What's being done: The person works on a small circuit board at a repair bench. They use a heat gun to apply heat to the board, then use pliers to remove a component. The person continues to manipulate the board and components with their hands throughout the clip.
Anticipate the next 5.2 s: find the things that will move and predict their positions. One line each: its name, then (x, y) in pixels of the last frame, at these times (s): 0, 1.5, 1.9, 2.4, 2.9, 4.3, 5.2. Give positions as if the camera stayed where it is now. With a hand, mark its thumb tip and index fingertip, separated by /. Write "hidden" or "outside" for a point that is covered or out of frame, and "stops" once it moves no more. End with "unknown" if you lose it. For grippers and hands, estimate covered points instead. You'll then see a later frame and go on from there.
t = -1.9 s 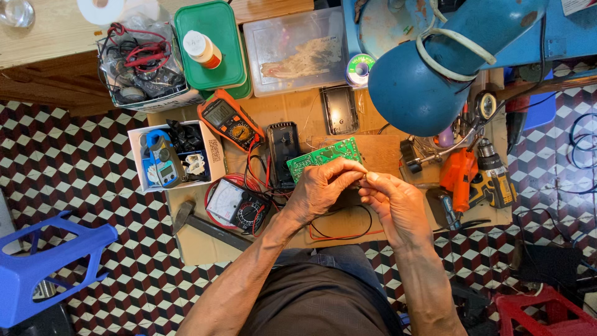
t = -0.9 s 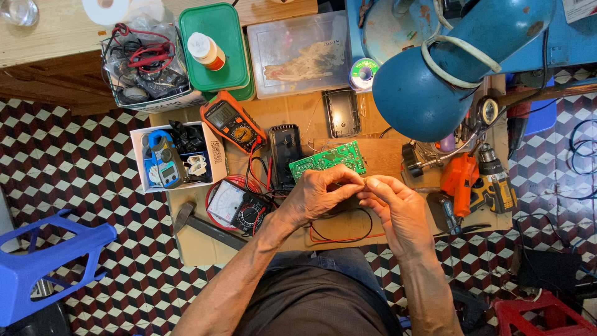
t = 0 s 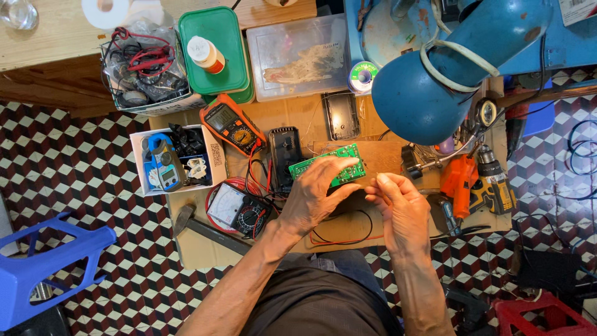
green circuit board: (326, 164) (322, 169) (331, 171) (335, 172) (336, 174) stops
left hand: (357, 189)/(352, 159) (312, 146)/(330, 151) (324, 146)/(343, 151) (325, 153)/(343, 157) (328, 157)/(345, 161) (332, 158)/(349, 163) (334, 159)/(351, 164)
right hand: (385, 179)/(380, 177) (352, 141)/(351, 141) (360, 142)/(359, 143) (366, 147)/(364, 145) (368, 148)/(367, 147) (371, 151)/(367, 148) (371, 153)/(369, 151)

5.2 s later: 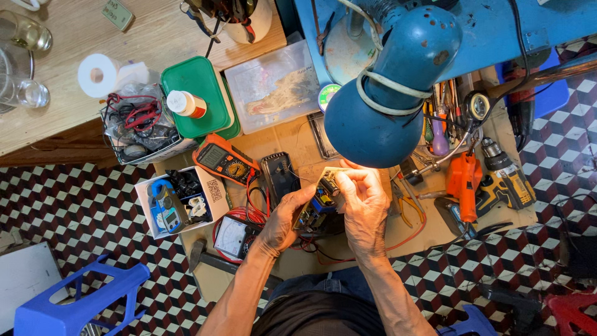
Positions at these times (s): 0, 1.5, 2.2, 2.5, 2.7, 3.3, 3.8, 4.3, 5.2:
left hand: (308, 188)/(328, 189) (311, 193)/(331, 180) (313, 200)/(333, 184) (314, 202)/(332, 184) (314, 201)/(334, 186) (317, 192)/(338, 195) (317, 182)/(337, 185) (315, 186)/(334, 194) (312, 189)/(332, 191)
right hand: (342, 178)/(340, 176) (341, 180)/(338, 179) (342, 184)/(339, 184) (342, 184)/(339, 184) (343, 186)/(339, 184) (347, 187)/(347, 179) (356, 180)/(350, 171) (352, 185)/(349, 176) (346, 184)/(343, 184)

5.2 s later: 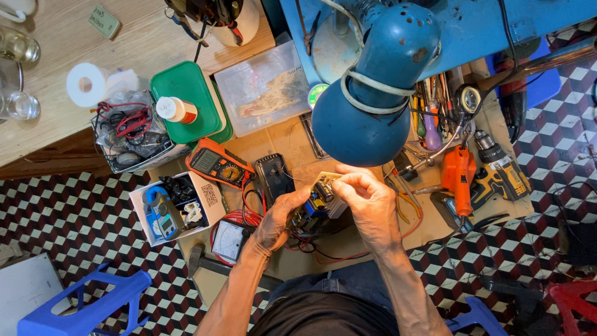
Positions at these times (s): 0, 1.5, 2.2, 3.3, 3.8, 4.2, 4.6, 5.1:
green circuit board: (315, 205) (314, 206) (314, 206) (313, 206) (312, 208) (295, 209) (320, 188) (325, 188)
left hand: (304, 191)/(325, 192) (302, 190)/(320, 197) (302, 191)/(322, 196) (301, 190)/(319, 198) (301, 196)/(320, 199) (285, 203)/(291, 177) (334, 206)/(319, 173) (339, 211)/(323, 178)
right hand: (337, 184)/(334, 184) (335, 181)/(333, 179) (335, 181)/(332, 184) (331, 185)/(331, 179) (331, 187)/(330, 185) (371, 184)/(370, 181) (365, 179)/(366, 177) (385, 210)/(383, 208)

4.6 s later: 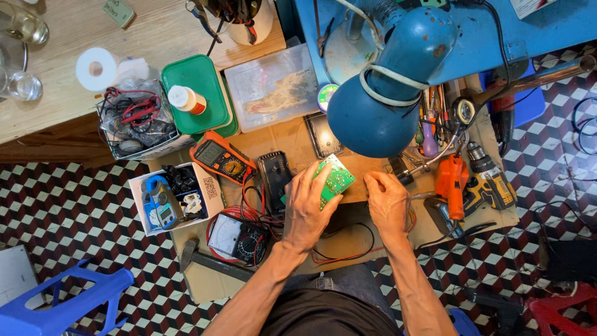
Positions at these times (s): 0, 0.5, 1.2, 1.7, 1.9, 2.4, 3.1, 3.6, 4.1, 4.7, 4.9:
orange soldering gun: (451, 182) (451, 182) (451, 182) (451, 182) (451, 182) (451, 182) (459, 182) (549, 219) (495, 113) (464, 98) (465, 100)
bent length of solder wire: hidden hidden hidden hidden hidden (377, 242) (298, 244) (283, 217) (290, 195) (295, 190) (298, 183)
left hand: (339, 198)/(328, 165) (342, 205)/(331, 170) (339, 209)/(320, 168) (318, 255)/(297, 225) (321, 269)/(303, 239) (391, 281)/(397, 269) (330, 259)/(328, 239) (321, 226)/(316, 206) (321, 205)/(323, 192) (322, 193)/(322, 182) (326, 192)/(325, 184)
right hand: (368, 176)/(369, 175) (384, 207)/(382, 207) (361, 191)/(367, 191) (367, 196)/(372, 196) (375, 199)/(378, 200) (393, 291)/(395, 281) (505, 179)/(473, 188) (516, 262)/(513, 234) (469, 143)/(471, 142) (455, 115)/(447, 85) (453, 116)/(445, 89)

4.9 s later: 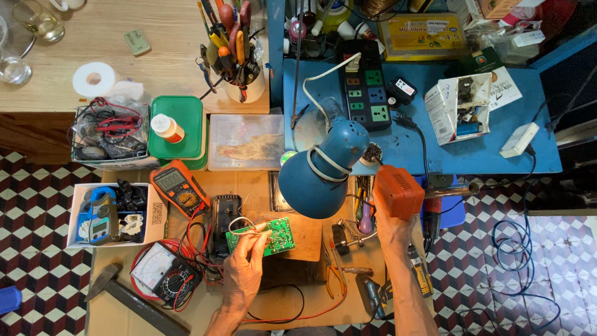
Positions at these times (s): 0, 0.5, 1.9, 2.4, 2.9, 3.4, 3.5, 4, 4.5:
orange soldering gun: (397, 193) (404, 187) (339, 281) (337, 279) (337, 279) (335, 279) (335, 280) (324, 283) (321, 283)
bent length of solder wire: (241, 225) (237, 225) (255, 226) (256, 226) (258, 225) (265, 227) (267, 228) (284, 234) (286, 240)
left hand: (263, 240)/(265, 232) (257, 236)/(260, 230) (269, 241)/(268, 235) (269, 242)/(269, 236) (270, 242)/(270, 236) (271, 242)/(273, 235) (273, 242)/(273, 234) (282, 246)/(282, 236) (284, 248)/(281, 244)
right hand: (381, 203)/(376, 179) (377, 193)/(382, 178) (300, 303)/(318, 284) (298, 300)/(315, 280) (298, 301)/(319, 277) (297, 300)/(321, 273) (296, 299)/(320, 273) (300, 304)/(306, 284) (300, 304)/(303, 283)

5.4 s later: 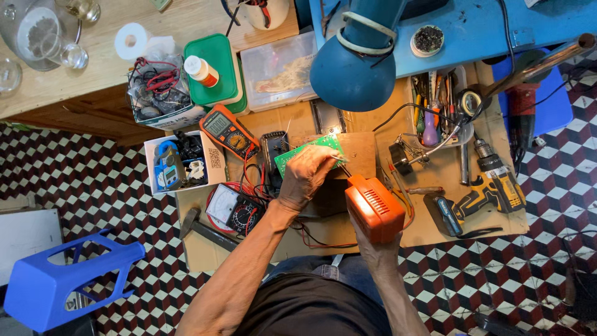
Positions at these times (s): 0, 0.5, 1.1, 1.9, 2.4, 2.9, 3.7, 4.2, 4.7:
green circuit board: (309, 155) (309, 155) (309, 155) (309, 155) (309, 155) (309, 155) (309, 155) (309, 155) (321, 148)
orange soldering gun: (374, 208) (409, 223) (411, 226) (462, 250) (455, 212) (467, 178) (462, 186) stops
bent length of solder wire: (337, 159) (339, 166) (344, 165) (330, 168) (341, 163) (343, 172) (325, 217) hidden hidden
left hand: (336, 160)/(334, 154) (329, 167)/(341, 155) (341, 162)/(336, 159) (330, 167)/(337, 158) (339, 163)/(341, 154) (339, 165)/(338, 156) (308, 223)/(313, 216) (322, 196)/(313, 172) (324, 158)/(312, 125)
right hand: (371, 210)/(370, 187) (437, 235)/(391, 211) (386, 233)/(385, 219) (437, 245)/(447, 243) (469, 226)/(490, 214) (462, 187)/(498, 178) (383, 184)/(385, 179) (347, 156)/(351, 148) (365, 141)/(367, 139)

